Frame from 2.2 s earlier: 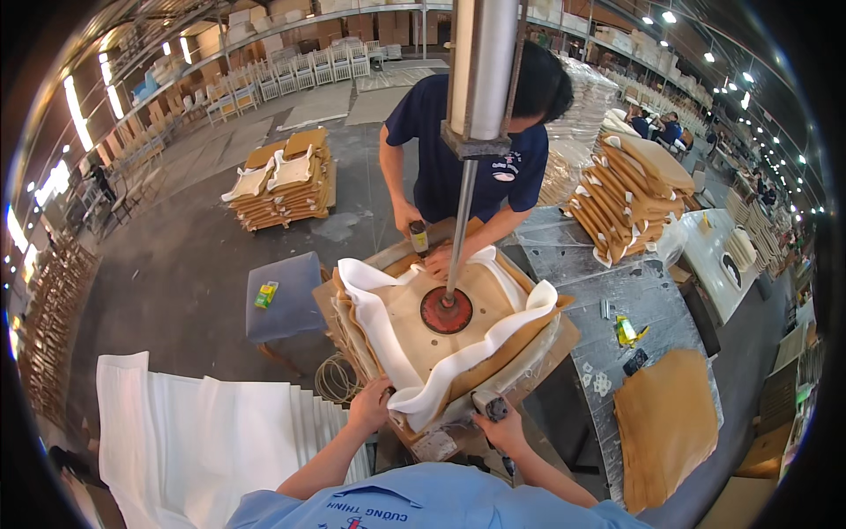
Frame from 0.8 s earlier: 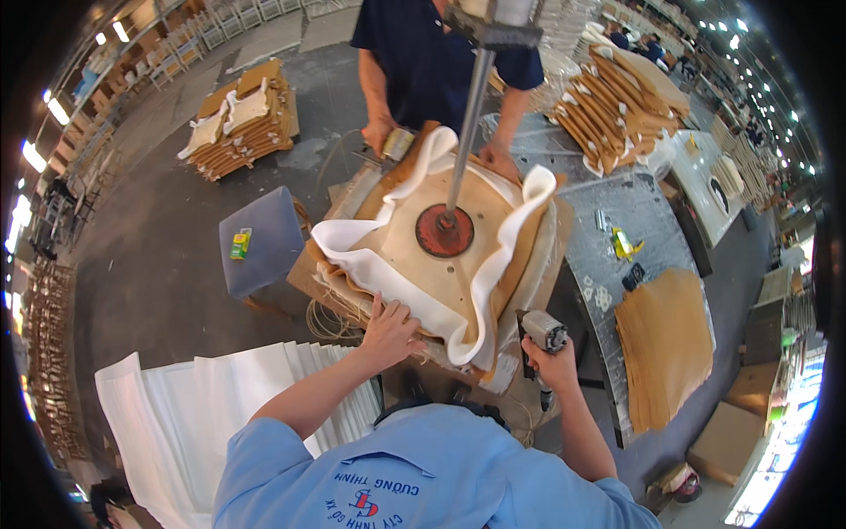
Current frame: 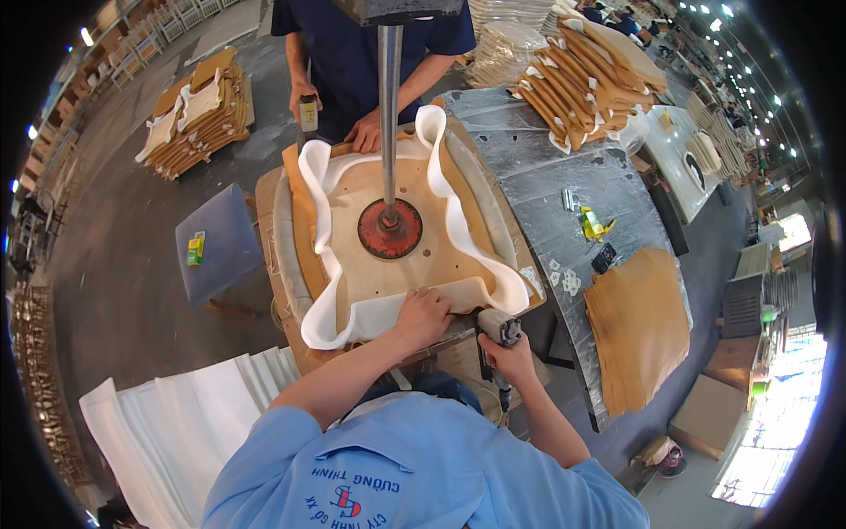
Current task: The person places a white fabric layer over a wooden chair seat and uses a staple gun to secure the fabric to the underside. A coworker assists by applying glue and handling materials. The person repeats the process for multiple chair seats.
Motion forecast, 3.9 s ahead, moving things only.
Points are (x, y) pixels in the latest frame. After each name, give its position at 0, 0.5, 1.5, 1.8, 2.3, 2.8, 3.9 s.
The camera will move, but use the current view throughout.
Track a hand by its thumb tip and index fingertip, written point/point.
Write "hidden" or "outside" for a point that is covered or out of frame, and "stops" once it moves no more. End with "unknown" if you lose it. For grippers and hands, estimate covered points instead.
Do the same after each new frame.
gray pneumatic staple gun: (498, 329) (502, 324) (487, 295) (485, 293) (485, 285) (464, 309) (453, 322)
left hand: (451, 317)/(445, 310) (456, 311)/(448, 308) (460, 302)/(458, 300) (429, 327)/(423, 320) (414, 334)/(409, 325) (413, 321)/(408, 324) (415, 312)/(413, 301)
right hand: (479, 337)/(484, 338) (485, 335)/(490, 335) (469, 305)/(481, 313) (465, 304)/(479, 309) (465, 298)/(478, 299) (446, 322)/(455, 323) (432, 332)/(444, 330)

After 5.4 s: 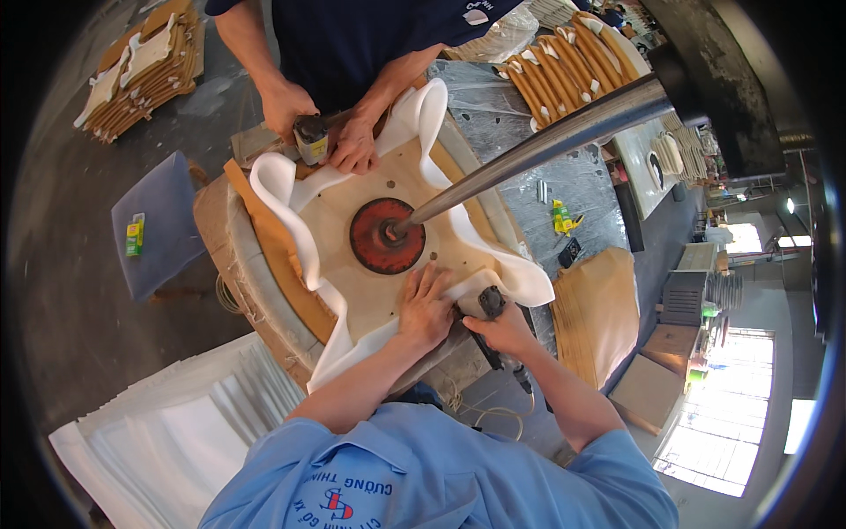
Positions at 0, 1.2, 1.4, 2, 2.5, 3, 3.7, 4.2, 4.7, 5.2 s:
gray pneumatic staple gun: (481, 307) (471, 311) (465, 315) (463, 321) (458, 324) (452, 327) (504, 369) (537, 286) (516, 256) (539, 251)
left hand: (451, 310)/(450, 300) (430, 321)/(429, 310) (430, 322)/(426, 310) (428, 321)/(427, 312) (424, 328)/(416, 289) (406, 321)/(414, 292) (442, 401)/(446, 362) (409, 377)/(392, 347) (427, 373)/(406, 351) (424, 365)/(412, 341)
right hand: (464, 319)/(474, 313) (452, 332)/(465, 330) (446, 334)/(459, 333) (443, 338)/(456, 332) (438, 342)/(449, 336) (434, 350)/(446, 346) (492, 379)/(496, 374) (541, 282)/(543, 284) (526, 240)/(527, 239) (538, 243)/(537, 238)

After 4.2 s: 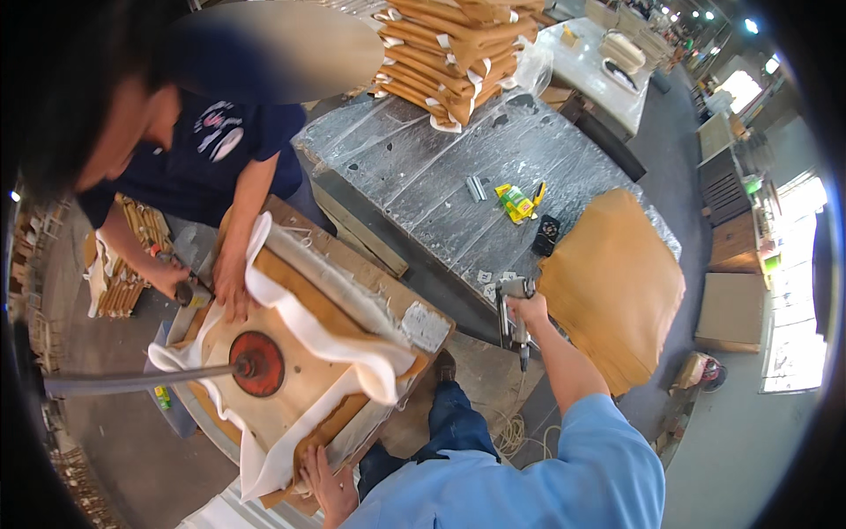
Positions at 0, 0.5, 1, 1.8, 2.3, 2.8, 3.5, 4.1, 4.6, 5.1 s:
gray pneumatic staple gun: (512, 298) (486, 268) (494, 258) (500, 269) stops
square swivel seat mold: (304, 354) (304, 354) (304, 354) (304, 354) (304, 354) (304, 354) (304, 354) (304, 354) (304, 354) (283, 380)
tan leather sheet: (615, 284) (615, 284) (615, 284) (615, 284) (615, 284) (615, 284) (615, 284) (615, 284) (605, 270) (604, 266)
left hand: (347, 469)/(320, 447) (351, 466)/(320, 453) (354, 457)/(329, 441) (331, 453)/(313, 443) (322, 453)/(306, 445) (334, 458)/(320, 448) (356, 446)/(354, 427) (383, 450)/(358, 421) (393, 443)/(359, 424) (458, 360)/(437, 335)
right hand: (503, 299)/(508, 298) (480, 250)/(484, 246) (474, 258)/(478, 249) (355, 300)/(368, 273) (358, 311)/(366, 285) (370, 321)/(376, 292) (452, 367)/(460, 344) (557, 284)/(556, 274) (552, 278)/(557, 268) (615, 264)/(615, 264)

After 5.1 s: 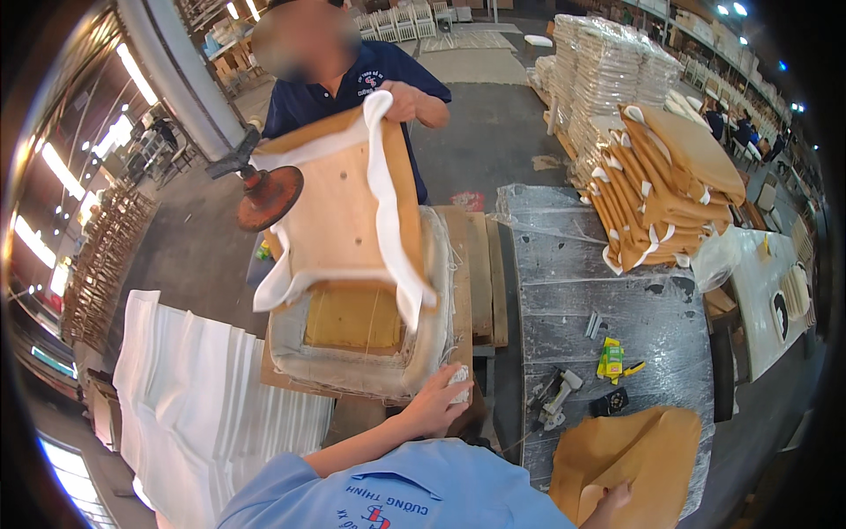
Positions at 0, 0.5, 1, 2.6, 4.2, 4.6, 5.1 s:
square swivel seat mold: (357, 315) (355, 301) (354, 301) (343, 303) (242, 345) stops
tan leather sheet: (628, 469) (629, 459) (628, 455) (549, 469) (314, 154) (339, 200) (357, 286)
left hand: (463, 407)/(468, 381) (441, 379)/(443, 347) (429, 381)/(425, 345) (341, 404)/(349, 381) (200, 167)/(210, 170) (240, 226)/(247, 231) (272, 325)/(277, 324)
right hand: (633, 470)/(634, 471) (643, 472)/(641, 468) (663, 469)/(662, 465) unknown

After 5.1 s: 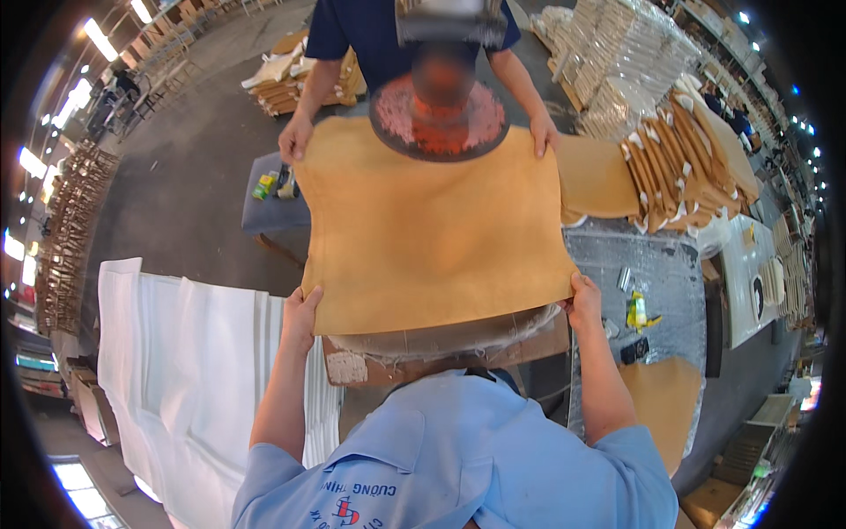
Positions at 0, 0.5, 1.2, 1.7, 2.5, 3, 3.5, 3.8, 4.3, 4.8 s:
tan leather sheet: (434, 227) (435, 255) (441, 255) (441, 252) (414, 246) stops
left hand: (321, 282)/(324, 279) (324, 314)/(328, 314) (315, 322)/(306, 322) (455, 354)/(456, 321) (456, 350)/(455, 317) (169, 402)/(162, 423) (261, 442)/(264, 441) (199, 368)/(177, 372) (230, 399)/(226, 385) (248, 398)/(230, 374)
right hand: (576, 266)/(567, 267) (568, 304)/(559, 306) (562, 310)/(554, 313) (561, 308)/(555, 312) (467, 337)/(462, 328) (427, 327)/(420, 319) (410, 317)/(401, 309) (441, 317)/(433, 308) (479, 342)/(473, 332) (476, 340)/(468, 330)

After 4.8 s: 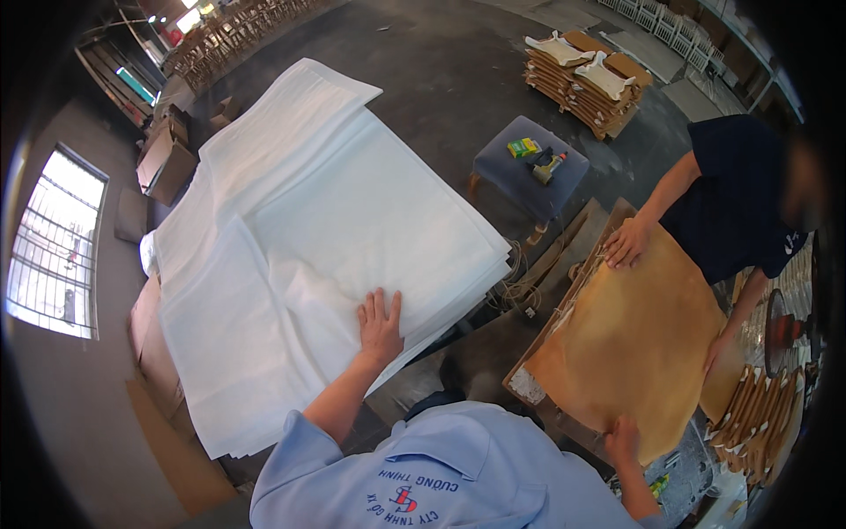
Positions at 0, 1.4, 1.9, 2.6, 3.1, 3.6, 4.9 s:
plywood seat with white foam layer: (377, 251) (287, 135) (337, 161) (435, 167) (598, 250) (638, 281) (666, 324)
left hand: (389, 323)/(395, 289) (215, 97)/(217, 75) (228, 135)/(239, 81) (246, 20)/outside (650, 125)/(660, 98) (574, 429)/(578, 420) (612, 307)/(608, 300)
right hand: (610, 435)/(616, 425) (605, 429)/(610, 420) (600, 429)/(607, 418) (541, 316)/(519, 273) (631, 402)/(618, 370) (688, 402)/(676, 374) (698, 416)/(690, 400)

